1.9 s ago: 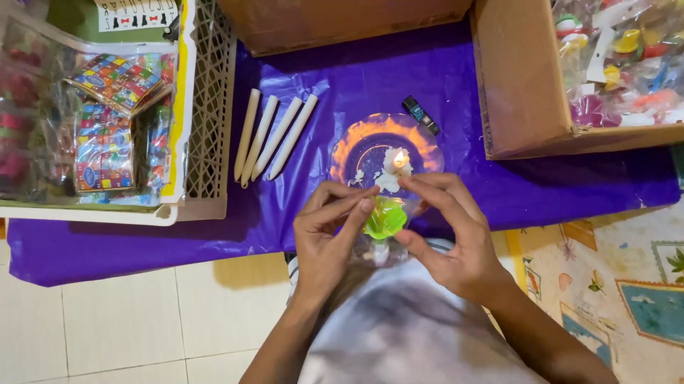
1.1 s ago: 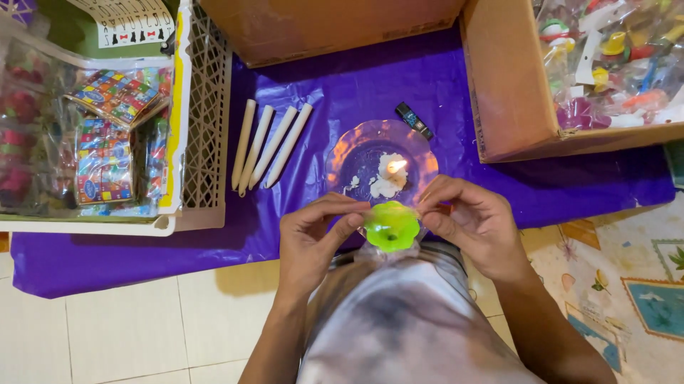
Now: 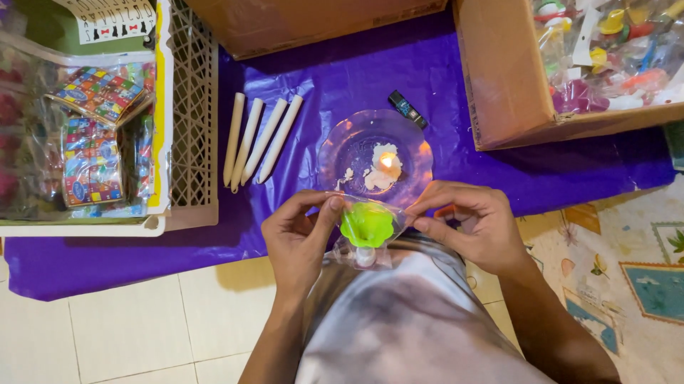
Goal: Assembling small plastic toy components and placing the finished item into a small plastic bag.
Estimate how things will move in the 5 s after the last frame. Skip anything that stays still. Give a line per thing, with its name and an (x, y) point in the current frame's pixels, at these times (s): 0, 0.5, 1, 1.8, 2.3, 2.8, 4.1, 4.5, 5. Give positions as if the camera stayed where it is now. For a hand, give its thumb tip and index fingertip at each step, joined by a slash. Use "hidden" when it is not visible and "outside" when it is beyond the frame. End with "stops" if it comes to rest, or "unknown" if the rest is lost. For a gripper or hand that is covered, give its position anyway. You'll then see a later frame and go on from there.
green toy trumpet in clear plastic bag: (367, 230) (367, 232) (369, 240) (353, 248) (361, 251) (371, 250) (378, 251) (386, 252) (390, 257)
left hand: (339, 199)/(339, 194) (341, 200)/(340, 195) (342, 209)/(341, 204) (306, 223)/(323, 217) (324, 238)/(326, 232) (333, 235)/(334, 234) (384, 256)/(382, 226) (390, 249)/(390, 230) (382, 258)/(386, 248)
right hand: (412, 222)/(411, 215) (414, 220)/(413, 214) (411, 217)/(415, 216) (388, 216)/(388, 214) (398, 214)/(397, 212) (408, 216)/(406, 211) (397, 227)/(398, 228) (378, 246)/(368, 214) (360, 246)/(362, 242)

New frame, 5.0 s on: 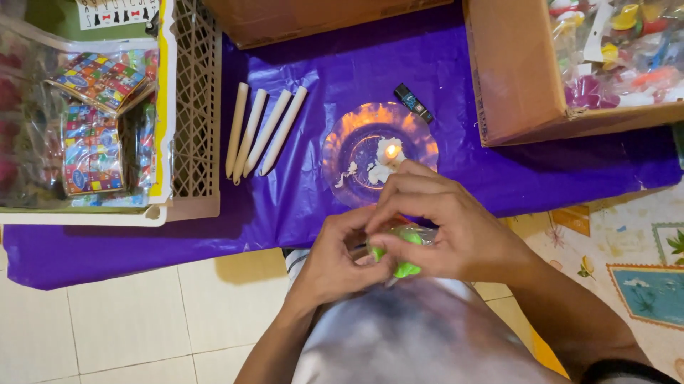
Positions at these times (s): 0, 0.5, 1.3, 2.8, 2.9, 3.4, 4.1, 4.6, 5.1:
green toy trumpet in clear plastic bag: (400, 252) (382, 236) (396, 253) (400, 244) (398, 246) (400, 230) (402, 236) (403, 232) (395, 233)
left hand: (390, 253)/(394, 243) (387, 235)/(384, 211) (396, 256)/(398, 228) (366, 234)/(361, 206) (365, 234)/(362, 232) (376, 236)/(370, 226) (362, 225)/(370, 224) (377, 245)/(378, 224) (367, 243)/(371, 230)
right hand: (370, 240)/(372, 236) (417, 223)/(418, 210) (396, 230)/(401, 228) (437, 228)/(447, 221) (435, 225)/(433, 224) (419, 225)/(431, 226) (442, 217)/(432, 224) (429, 229)/(426, 222) (423, 231)/(421, 229)

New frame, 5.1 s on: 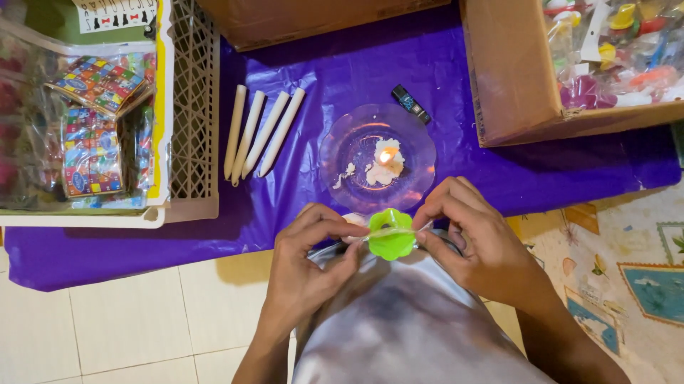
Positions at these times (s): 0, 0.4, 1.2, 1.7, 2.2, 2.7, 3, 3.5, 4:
green toy trumpet in clear plastic bag: (390, 235) (389, 241) (399, 236) (394, 233) (390, 242) (390, 238) (393, 241) (387, 253) (389, 253)
left hand: (362, 245)/(365, 231) (379, 251)/(367, 229) (370, 253)/(389, 226) (362, 244)/(370, 228) (366, 236)/(365, 240) (362, 246)/(360, 216) (388, 249)/(383, 236) (376, 255)/(369, 252) (366, 253)/(368, 254)
right hand: (418, 232)/(416, 231) (411, 234)/(414, 242) (418, 225)/(422, 236) (420, 224)/(424, 232) (402, 240)/(400, 230) (405, 233)/(405, 233) (408, 234)/(407, 239) (403, 244)/(400, 242) (409, 249)/(415, 255)

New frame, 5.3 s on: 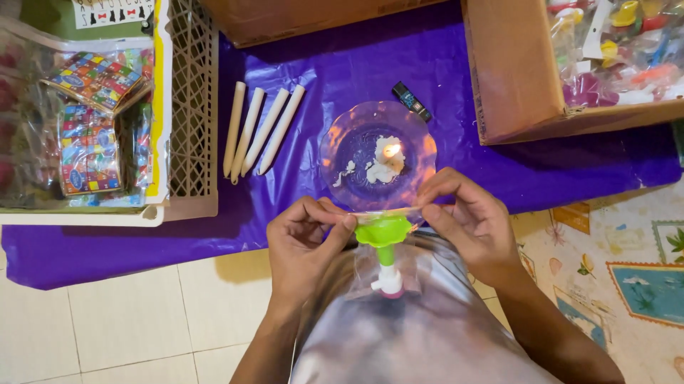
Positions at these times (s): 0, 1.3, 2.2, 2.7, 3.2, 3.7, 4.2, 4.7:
green toy trumpet in clear plastic bag: (386, 250) (385, 251) (384, 244) (386, 230) (407, 214) (410, 210) (411, 208) (409, 199)
left hand: (355, 219)/(340, 227) (379, 240)/(382, 228) (363, 243)/(363, 231) (363, 209)/(364, 210) (380, 189)/(381, 190) (384, 176)/(386, 177) (381, 174)/(385, 173) (376, 158)/(377, 161)
right hand: (424, 204)/(421, 202) (402, 231)/(397, 223) (404, 229)/(404, 232) (403, 204)/(410, 203) (431, 171)/(429, 177) (440, 166)/(440, 170) (441, 168)/(438, 168) (440, 158)/(438, 158)

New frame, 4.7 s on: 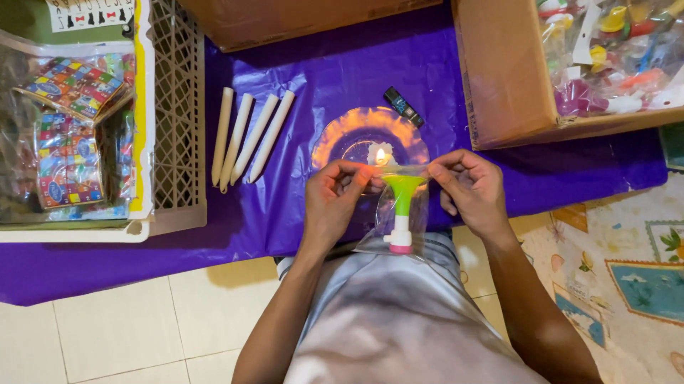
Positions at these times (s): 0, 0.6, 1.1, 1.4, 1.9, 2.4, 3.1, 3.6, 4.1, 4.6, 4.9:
green toy trumpet in clear plastic bag: (403, 208) (389, 207) (376, 211) (369, 210) (408, 210) (396, 207) (376, 209) (367, 211) (375, 222) (390, 231) (392, 228)
left hand: (370, 168)/(371, 170) (355, 168)/(357, 166) (341, 171)/(344, 169) (334, 172)/(337, 174) (372, 173)/(373, 174) (361, 168)/(363, 168) (340, 170)/(342, 173) (331, 174)/(335, 178) (342, 193)/(342, 194) (361, 215)/(358, 219) (362, 216)/(359, 218)
right hand: (434, 166)/(432, 166) (423, 167)/(421, 166) (409, 166)/(407, 166) (400, 166)/(400, 166) (440, 168)/(439, 169) (427, 164)/(427, 166) (407, 163)/(406, 165) (398, 166)/(398, 166) (408, 186)/(408, 183) (405, 215)/(407, 203) (404, 206)/(404, 208)

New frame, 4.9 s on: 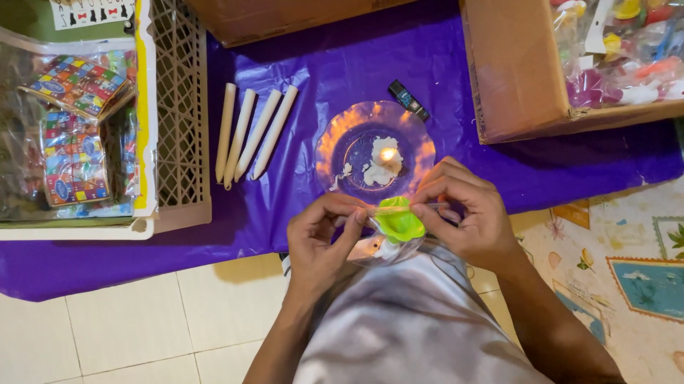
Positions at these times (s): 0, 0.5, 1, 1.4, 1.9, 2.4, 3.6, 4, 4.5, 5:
green toy trumpet in clear plastic bag: (397, 224) (404, 234) (388, 212) (386, 204) (399, 206) (402, 208) (385, 218) (385, 222) (403, 216) (408, 204)
left hand: (367, 212)/(363, 214) (376, 196)/(377, 196) (364, 171)/(365, 173) (359, 157)/(361, 161) (373, 159)/(375, 162) (377, 162)/(379, 164) (349, 185)/(354, 182) (380, 209)/(379, 202) (375, 189)/(374, 186) (379, 170)/(378, 173)
right hand: (409, 202)/(409, 204) (408, 188)/(408, 195) (406, 177)/(404, 176) (409, 169)/(406, 167) (421, 169)/(418, 167) (427, 173)/(423, 173) (401, 189)/(401, 182) (398, 205)/(395, 202) (422, 185)/(420, 187) (427, 171)/(426, 169)

